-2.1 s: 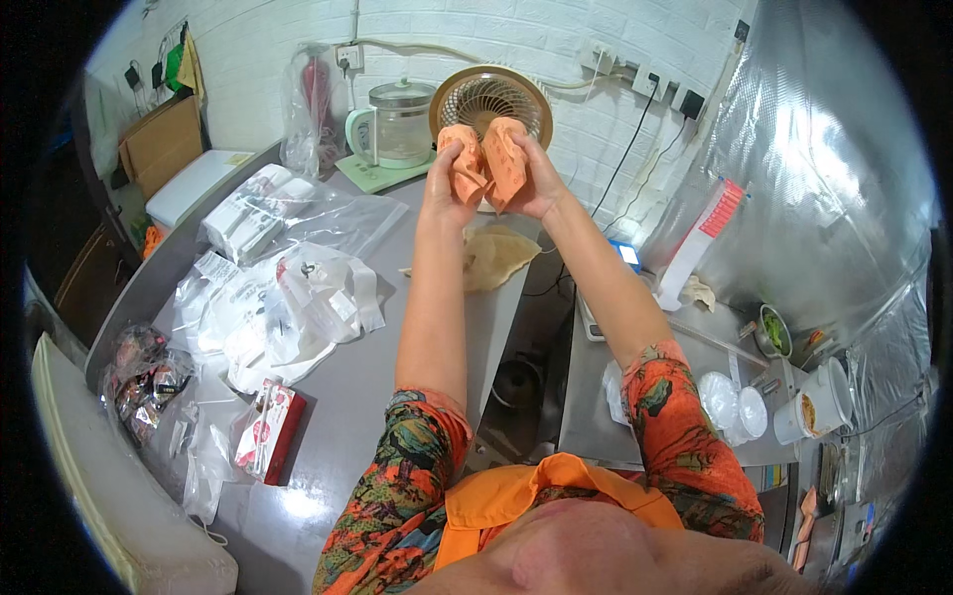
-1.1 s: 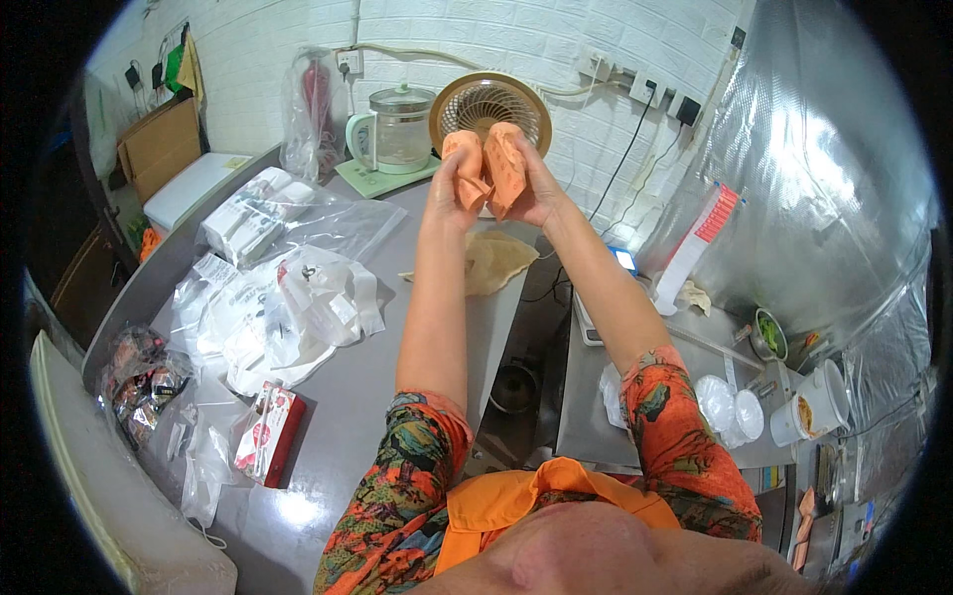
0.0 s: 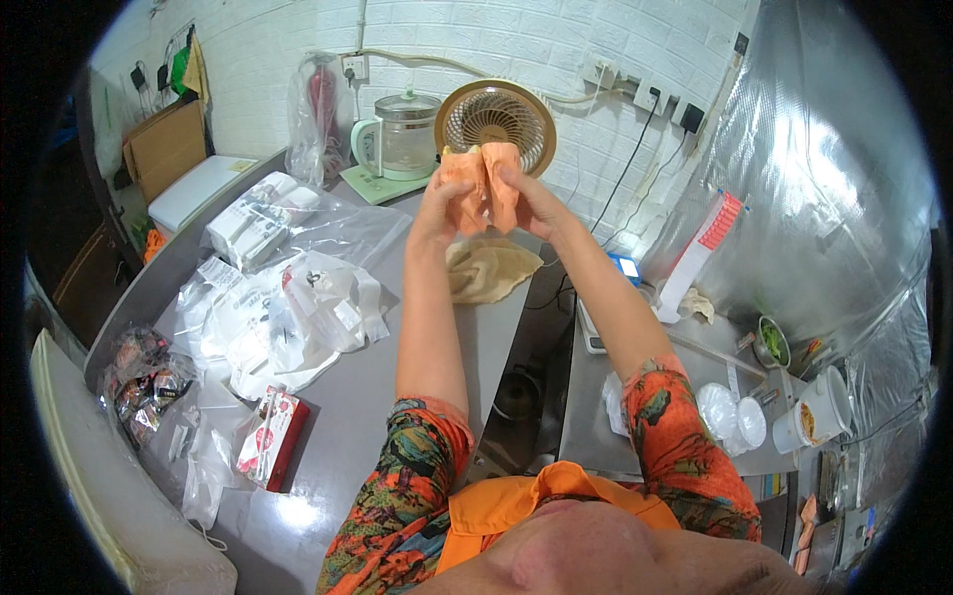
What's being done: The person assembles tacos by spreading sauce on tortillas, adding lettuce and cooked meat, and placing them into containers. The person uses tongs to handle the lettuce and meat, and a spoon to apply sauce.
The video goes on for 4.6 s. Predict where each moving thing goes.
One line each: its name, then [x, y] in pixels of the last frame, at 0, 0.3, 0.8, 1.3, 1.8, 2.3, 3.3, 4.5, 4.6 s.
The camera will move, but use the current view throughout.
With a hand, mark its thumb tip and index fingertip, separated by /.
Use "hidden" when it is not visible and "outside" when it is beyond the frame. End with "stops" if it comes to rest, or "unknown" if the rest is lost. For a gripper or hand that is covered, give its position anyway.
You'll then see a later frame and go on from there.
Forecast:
flatbread in orange paper sleeve: [463, 187] [458, 189] [424, 175] [522, 128] [719, 356] [769, 364] [791, 428] stops
flatbread in orange paper sleeve: [502, 184] [499, 189] [529, 189] [749, 430] [765, 527] [795, 513] [811, 475] hidden hidden
left hand: [472, 182]/[470, 159] [463, 175]/[467, 168] [433, 164]/[441, 160] [526, 122]/[525, 102] [726, 346]/[726, 329] [773, 354]/[772, 342] [802, 428]/[779, 412] stops
right hand: [503, 168]/[486, 166] [511, 154]/[479, 173] [551, 171]/[513, 198] [769, 434]/[744, 409] [787, 528]/[772, 512] [811, 503]/[802, 504] [811, 472]/[820, 459] [817, 432]/[816, 428] [820, 431]/[819, 427]

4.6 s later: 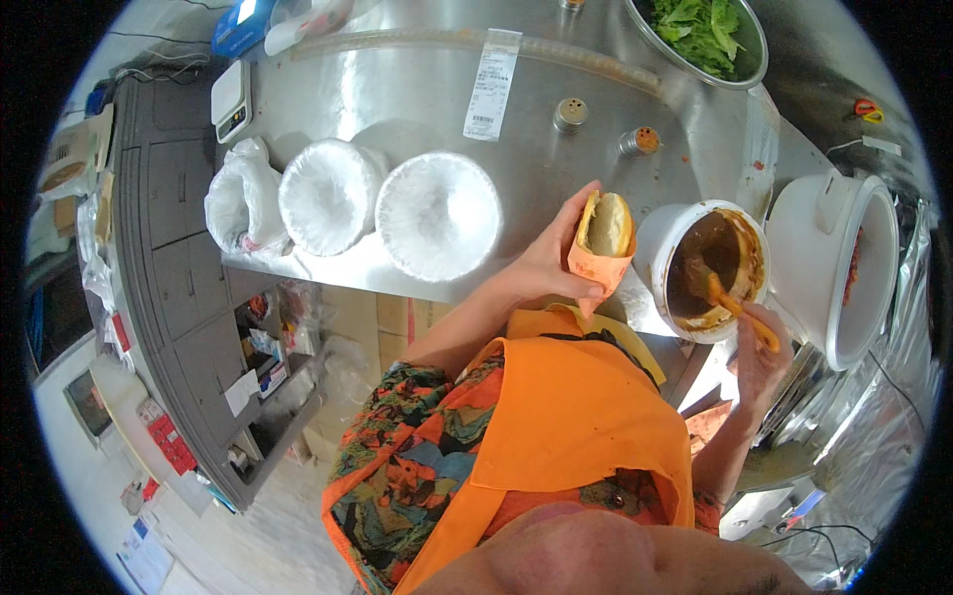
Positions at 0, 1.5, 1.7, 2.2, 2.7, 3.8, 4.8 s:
flatbread in orange paper sleeve: [602, 245] [654, 251] [645, 247] [608, 205] [512, 172] [613, 186] [630, 154]
orange-handled sauce brush: [736, 308] [717, 347] [702, 369] [696, 320] [687, 295] stops
metal tongs: [793, 401] [793, 401] [793, 401] [803, 395] [812, 389] [825, 146] [800, 78]
lettuce leaf: hidden hidden hidden hidden hidden [754, 39] [752, 13]
left hand: [602, 292]/[600, 192] [650, 289]/[666, 196] [649, 293]/[657, 187] [632, 254]/[615, 152] [519, 190]/[519, 135] [644, 235]/[621, 156] [653, 210]/[587, 98]
right hand: [740, 319]/[745, 306] [717, 384]/[744, 385] [709, 404]/[733, 401] [702, 371]/[728, 358] [798, 397]/[799, 398] [840, 215]/[847, 187] [817, 110]/[807, 97]

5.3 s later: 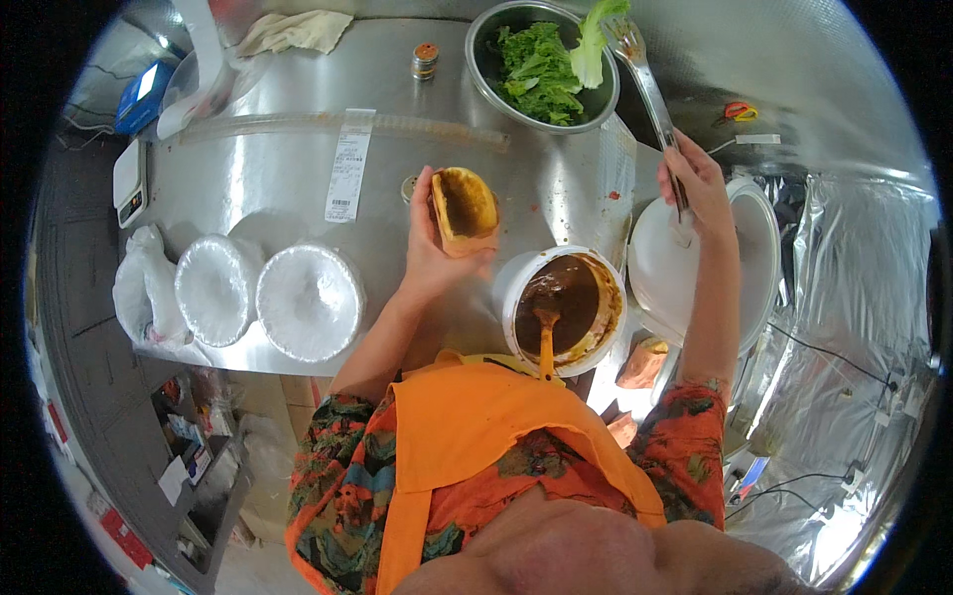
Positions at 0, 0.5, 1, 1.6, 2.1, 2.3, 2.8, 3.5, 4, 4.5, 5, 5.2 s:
flatbread in orange paper sleeve: [465, 213] [456, 217] [455, 214] [460, 215] [457, 214] [451, 213] [459, 210] [470, 163] [487, 219] [487, 203] [467, 182] [464, 186]
metal tongs: [652, 104] [623, 83] [563, 94] [604, 96] [606, 85] [622, 75] [608, 70] [536, 190] [615, 200] [628, 201] [573, 230] [568, 231]
lettuce leaf: [594, 40] [578, 37] [565, 45] [558, 46] [565, 44] [563, 45] [563, 35] [479, 96] [531, 146] [549, 157] [521, 172] [515, 176]
left hand: [492, 255]/[430, 170] [480, 255]/[424, 178] [480, 256]/[425, 176] [484, 255]/[428, 174] [480, 255]/[427, 177] [477, 254]/[425, 177] [483, 250]/[430, 172] [507, 185]/[429, 118] [490, 275]/[490, 151] [495, 254]/[465, 144] [501, 213]/[430, 135] [503, 219]/[435, 138]
right hand: [666, 151]/[658, 129] [632, 120]/[632, 102] [611, 121]/[593, 93] [633, 126]/[621, 118] [631, 118]/[628, 104] [639, 104]/[638, 96] [621, 94]/[616, 92] [576, 268]/[585, 222] [656, 288]/[654, 234] [668, 282]/[671, 242] [612, 312]/[612, 273] [608, 309]/[597, 274]

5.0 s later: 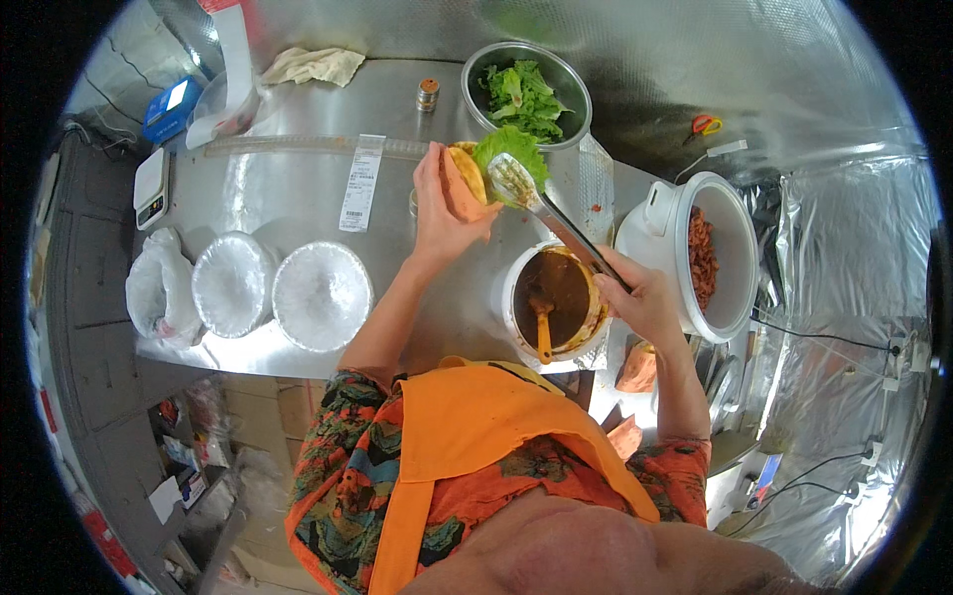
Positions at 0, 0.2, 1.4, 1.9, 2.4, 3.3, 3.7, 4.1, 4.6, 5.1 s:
flatbread in orange paper sleeve: [466, 183] [464, 186] [505, 211] [571, 213] [636, 233] [662, 230] [672, 225] [693, 213] [710, 207] [719, 220]
metal tongs: [558, 223] [554, 223] [590, 269] [659, 272] [708, 292] [693, 237] [722, 250] [771, 256] [769, 276] [779, 292]
lettuce leaf: [509, 156] [504, 158] [543, 200] [595, 209] [651, 222] [676, 217] [688, 210] [709, 203] [733, 187] [738, 209]
portion of cooked meat: hidden hidden hidden hidden hidden hidden [699, 223] [768, 198] [768, 234] [750, 232]
left hand: [495, 210]/[436, 144] [497, 216]/[440, 146] [514, 240]/[493, 160] [570, 247]/[584, 168] [627, 271]/[647, 186] [659, 265]/[669, 181] [669, 260]/[677, 177] [683, 241]/[699, 164] [702, 235]/[718, 163] [708, 248]/[734, 179]
right hand: [598, 284]/[595, 251] [594, 280]/[581, 252] [620, 321]/[627, 285] [676, 341]/[683, 308] [723, 322]/[729, 300] [712, 264]/[715, 255] [735, 281]/[730, 266] [777, 313]/[770, 289] [769, 315]/[780, 292] [785, 331]/[790, 311]

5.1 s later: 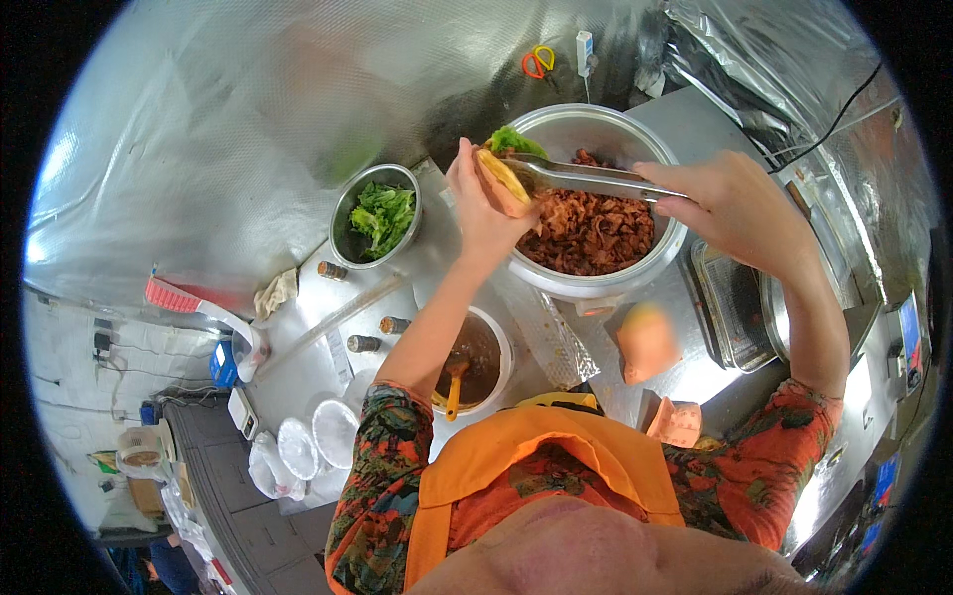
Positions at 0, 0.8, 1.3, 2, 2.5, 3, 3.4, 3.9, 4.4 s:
flatbread in orange paper sleeve: [505, 178] [514, 175] [514, 179] [513, 186] [444, 220] [479, 234] [474, 225] [494, 185] [515, 162]
metal tongs: [596, 178] [644, 139] [614, 169] [608, 172] [588, 201] [561, 193] [587, 177] [566, 169] [589, 162]
lettuce leaf: [514, 144] [523, 143] [524, 141] [513, 147] [441, 181] [482, 200] [480, 194] [483, 143] [497, 124]
portion of cooked meat: [516, 161] [533, 174] hidden hidden [434, 207] [473, 219] [470, 212] hidden hidden
portion of cooked meat: hidden hidden hidden hidden hidden [525, 197] [525, 182] [498, 166] [517, 152]
left hand: [541, 204]/[459, 141] [548, 198]/[470, 138] [552, 205]/[474, 140] [550, 211]/[469, 147] [481, 236]/[406, 188] [497, 254]/[445, 201] [496, 249]/[440, 193] [521, 210]/[451, 147] [549, 188]/[469, 130]
right hand: [667, 207]/[652, 174] [721, 178]/[698, 133] [692, 192]/[672, 156] [692, 205]/[670, 166] [629, 213]/[628, 188] [595, 205]/[608, 196] [636, 197]/[623, 184] [637, 200]/[622, 164] [660, 204]/[649, 160]

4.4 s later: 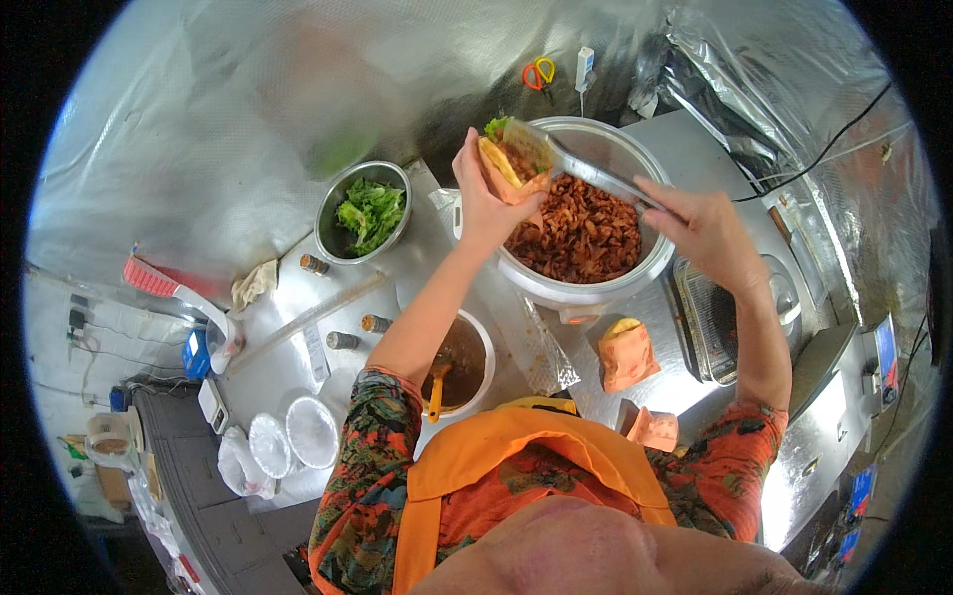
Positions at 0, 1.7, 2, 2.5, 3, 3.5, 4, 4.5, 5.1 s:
flatbread in orange paper sleeve: [512, 168] [461, 187] [475, 180] [491, 189] [501, 182] [506, 176] [507, 181] [426, 251] [275, 398]
metal tongs: [588, 173] [567, 203] [609, 162] [584, 181] [586, 164] [601, 145] [603, 164] [603, 186] [603, 203]
lettuce leaf: [499, 129] [457, 151] [472, 147] [488, 145] [495, 138] [511, 143] [508, 142] [423, 217] [260, 377]
portion of cooked meat: [520, 158] [455, 176] [474, 171] hidden hidden hidden hidden hidden hidden
portion of cooked meat: hidden hidden [541, 143] [492, 162] [514, 172] [515, 165] [515, 171] [420, 245] [274, 385]
left hand: [544, 196]/[470, 133] [493, 210]/[418, 155] [506, 209]/[434, 150] [518, 217]/[452, 143] [530, 213]/[460, 138] [538, 206]/[464, 134] [537, 211]/[464, 139] [472, 275]/[363, 226] [298, 415]/[274, 374]
right hand: [653, 218]/[645, 175] [600, 217]/[597, 212] [663, 206]/[653, 185] [656, 213]/[639, 177] [654, 204]/[638, 164] [670, 197]/[657, 156] [670, 215]/[660, 169] [527, 242]/[510, 162] [285, 419]/[248, 375]

